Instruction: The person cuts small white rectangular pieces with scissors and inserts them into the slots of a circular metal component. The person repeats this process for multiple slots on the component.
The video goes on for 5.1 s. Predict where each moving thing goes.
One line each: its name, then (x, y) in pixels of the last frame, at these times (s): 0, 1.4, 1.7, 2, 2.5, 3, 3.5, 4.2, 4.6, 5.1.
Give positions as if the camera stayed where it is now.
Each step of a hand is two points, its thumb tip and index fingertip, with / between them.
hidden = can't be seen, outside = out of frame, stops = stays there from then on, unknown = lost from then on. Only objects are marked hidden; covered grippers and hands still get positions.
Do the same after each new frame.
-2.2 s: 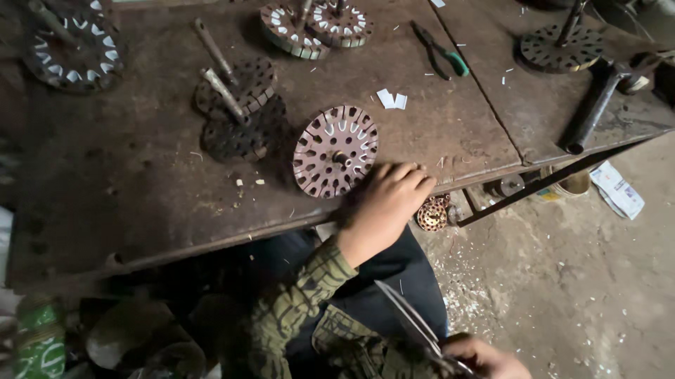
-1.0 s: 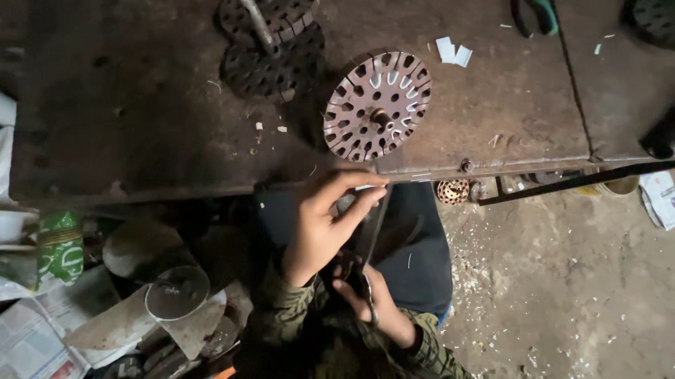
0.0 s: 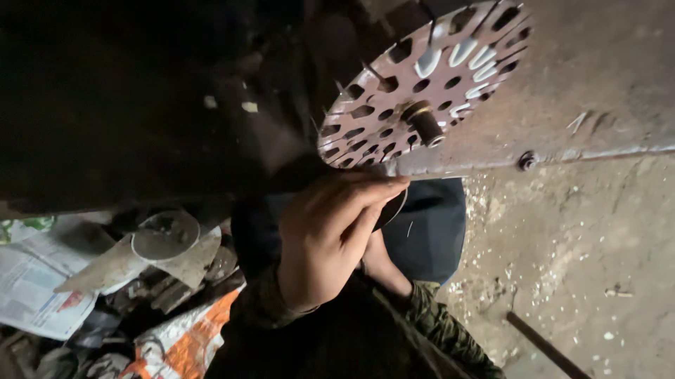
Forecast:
large metal scissors: (388, 216) (362, 217) (367, 215) (374, 220) (363, 212) (363, 213) (379, 220) (400, 196) (388, 199) (373, 213)
small white paper piece: hidden (409, 178) (408, 183) (409, 181) (411, 178) (410, 181) (394, 197) (391, 207) stops
left hand: (390, 197)/(393, 178) (396, 183)/(402, 170) (397, 187)/(402, 174) (400, 194)/(409, 184) (396, 180)/(402, 170) (395, 183)/(399, 172) (384, 200)/(390, 185) (382, 215)/(381, 206) (377, 209)/(376, 201) (377, 207)/(383, 200)
right hand: (411, 260)/(390, 210) (334, 240)/(336, 219) (329, 243)/(346, 195) (329, 235)/(348, 192) (335, 233)/(338, 229) (332, 237)/(334, 223) (321, 254)/(329, 216) (344, 208)/(337, 190) (342, 209)/(337, 190) (325, 241)/(329, 203)

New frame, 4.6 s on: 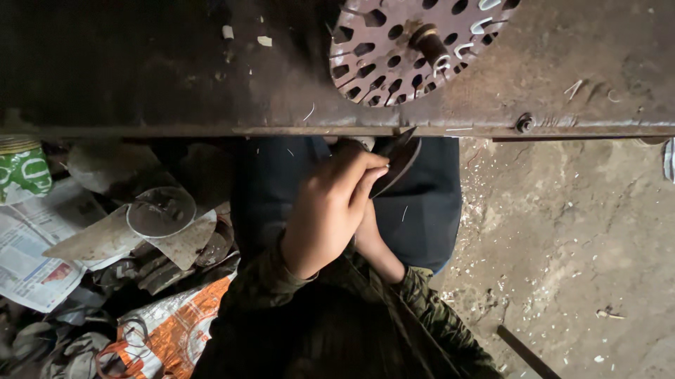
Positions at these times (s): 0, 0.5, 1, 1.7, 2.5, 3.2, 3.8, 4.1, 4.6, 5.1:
large metal scissors: (386, 182) (373, 194) (368, 193) (367, 193) (364, 192) (365, 190) (368, 189) (370, 187) stops
small white paper piece: (386, 166) (390, 168) (370, 162) (379, 156) (389, 166) (395, 162) (400, 161) (396, 158) hidden hidden
left hand: (380, 171)/(379, 162) (380, 169)/(385, 161) (377, 178)/(375, 155) (385, 170)/(383, 151) (380, 171)/(380, 161) (386, 162)/(387, 147) (388, 160)/(398, 149) (382, 158)/(391, 150) (377, 160)/(387, 155) (388, 169)/(387, 156)
right hand: (341, 193)/(335, 175) (325, 224)/(329, 185) (327, 221)/(330, 188) (328, 223)/(333, 191) (323, 218)/(331, 192) (327, 216)/(336, 188) (332, 213)/(335, 192) (334, 208)/(335, 201) (334, 208)/(339, 195) (329, 211)/(335, 184)

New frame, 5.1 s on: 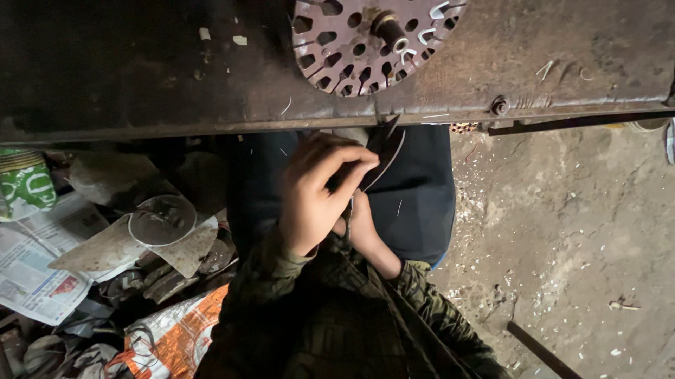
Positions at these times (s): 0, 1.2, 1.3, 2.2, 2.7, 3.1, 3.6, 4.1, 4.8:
large metal scissors: (365, 182) (357, 186) (357, 185) (360, 180) (332, 212) (370, 280) (378, 285) stops
small white paper piece: hidden (372, 143) (372, 142) (369, 139) (402, 192) (422, 225) (419, 221) (416, 221) (420, 212)
left hand: (370, 161)/(368, 148) (365, 148)/(362, 134) (365, 147)/(363, 134) (365, 146)/(365, 128) (429, 298)/(432, 292) (413, 228)/(416, 218) (409, 227)/(413, 217) (406, 228)/(411, 219) (409, 213)/(415, 206)
right hand: (321, 211)/(326, 183) (325, 213)/(327, 188) (325, 210)/(327, 192) (328, 200)/(332, 188) (358, 243)/(362, 219) (410, 295)/(404, 260) (429, 236)/(435, 226) (419, 236)/(425, 225) (428, 229)/(427, 221)

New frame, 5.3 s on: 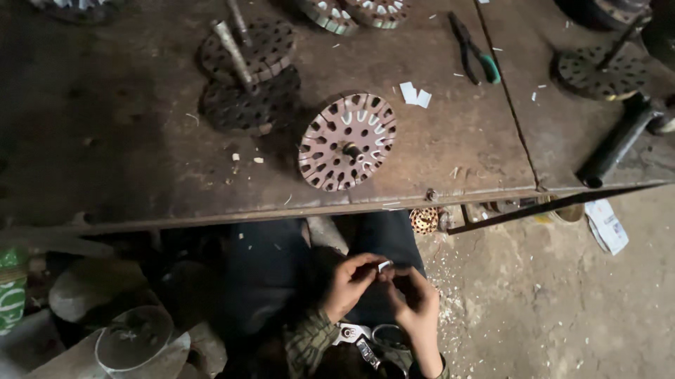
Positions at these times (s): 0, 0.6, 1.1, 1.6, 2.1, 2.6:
small white paper piece: (385, 265) (393, 267) (390, 265) (392, 265) (399, 277) hidden
left hand: (376, 272)/(384, 263) (386, 276)/(391, 262) (383, 273)/(389, 260) (387, 269)/(388, 261) (391, 280)/(389, 278) (395, 285)/(390, 282)
right hand: (388, 286)/(390, 275) (391, 281)/(397, 272) (394, 278)/(403, 260) (400, 277)/(403, 266) (405, 285)/(405, 280) (405, 283)/(407, 276)

